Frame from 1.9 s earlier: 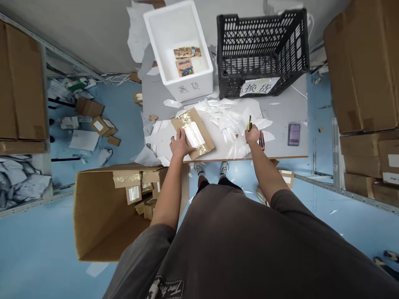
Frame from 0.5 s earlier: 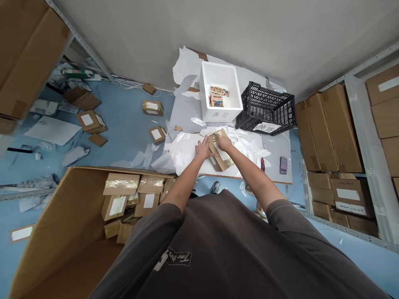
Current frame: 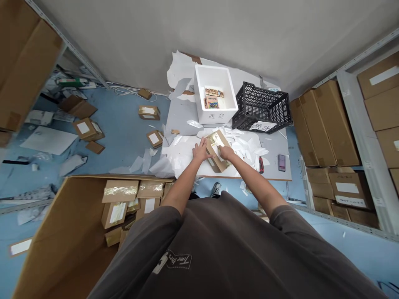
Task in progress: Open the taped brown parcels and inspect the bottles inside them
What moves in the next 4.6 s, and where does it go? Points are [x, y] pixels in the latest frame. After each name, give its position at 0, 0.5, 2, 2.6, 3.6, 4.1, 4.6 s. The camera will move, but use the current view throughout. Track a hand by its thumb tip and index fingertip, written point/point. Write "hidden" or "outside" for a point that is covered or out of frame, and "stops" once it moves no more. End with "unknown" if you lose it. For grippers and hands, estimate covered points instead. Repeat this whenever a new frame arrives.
yellow and black utility knife: [220, 149] [230, 164] [243, 154] [242, 151] [248, 162] [243, 156] [242, 154]
left hand: [217, 157]/[208, 138] [216, 156]/[207, 137] [225, 165]/[230, 154] [229, 167]/[229, 151] [231, 158]/[229, 146] [228, 153]/[229, 143] [228, 154]/[228, 144]
right hand: [220, 157]/[219, 149] [234, 170]/[229, 166] [237, 152]/[241, 152] [239, 148]/[239, 151] [243, 160]/[245, 164] [240, 157]/[239, 155] [240, 156]/[239, 153]

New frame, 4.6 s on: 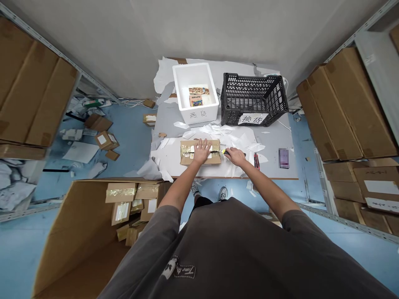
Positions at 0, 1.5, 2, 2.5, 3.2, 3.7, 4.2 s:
yellow and black utility knife: [227, 153] [213, 161] [224, 156] [223, 146] [225, 155] [233, 165] [233, 164]
left hand: [211, 153]/[211, 142] [197, 162]/[187, 153] [199, 164]/[207, 156] [214, 169]/[211, 154] [213, 170]/[210, 152] [213, 170]/[210, 153] [210, 157]/[209, 143]
right hand: [224, 155]/[225, 152] [202, 160]/[210, 158] [213, 154]/[221, 153] [215, 141]/[221, 144] [221, 160]/[224, 158] [219, 165]/[225, 163] [227, 158]/[231, 162]

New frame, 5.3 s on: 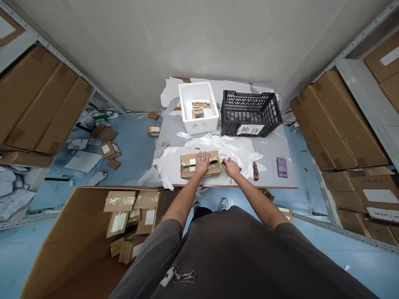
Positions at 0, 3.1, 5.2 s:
yellow and black utility knife: [224, 164] [212, 176] [204, 155]
right hand: [223, 165]/[224, 162] [205, 168]/[206, 169] [205, 165]/[207, 161]

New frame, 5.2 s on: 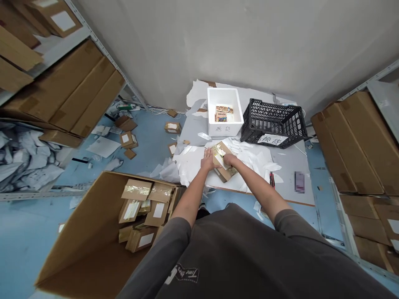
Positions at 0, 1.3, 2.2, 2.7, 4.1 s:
yellow and black utility knife: [224, 157] [257, 184] [252, 175] [250, 170] [250, 169]
left hand: [222, 167]/[212, 149] [226, 176]/[235, 167] [235, 178]/[234, 162] [234, 180]/[234, 161] [234, 164]/[234, 157]
right hand: [225, 167]/[226, 164] [253, 178]/[253, 182] unknown

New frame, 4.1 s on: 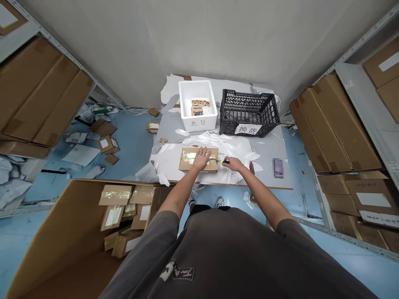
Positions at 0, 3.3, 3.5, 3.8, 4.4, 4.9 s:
yellow and black utility knife: [226, 161] [212, 144] [225, 159] [226, 173] [219, 163] [224, 170]
left hand: [210, 158]/[210, 150] [206, 173]/[202, 165] [204, 172]/[208, 163] stops
right hand: [222, 164]/[224, 162] [210, 149]/[213, 143] [218, 154]/[221, 155] [221, 166]/[224, 170] [213, 165]/[218, 164] [215, 168]/[219, 169]

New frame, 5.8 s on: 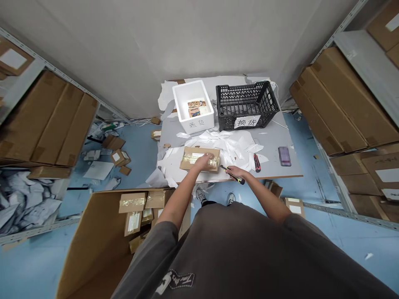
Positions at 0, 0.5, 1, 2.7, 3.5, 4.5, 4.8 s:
taped brown cardboard parcel: [200, 159] [200, 159] [201, 160] [201, 160] [192, 158] [186, 156] [189, 158]
yellow and black utility knife: [234, 175] [228, 165] [226, 164] [239, 162] stops
left hand: [212, 169]/[214, 157] [211, 161]/[212, 152] [211, 159]/[211, 153] [212, 159]/[211, 153] [191, 167]/[182, 161] [188, 168]/[189, 165] [192, 168]/[191, 165]
right hand: [221, 170]/[227, 171] [224, 165]/[225, 167] [222, 165]/[223, 162] [222, 165]/[225, 162] [196, 142]/[201, 137] [193, 167]/[197, 151] [199, 159]/[202, 151]

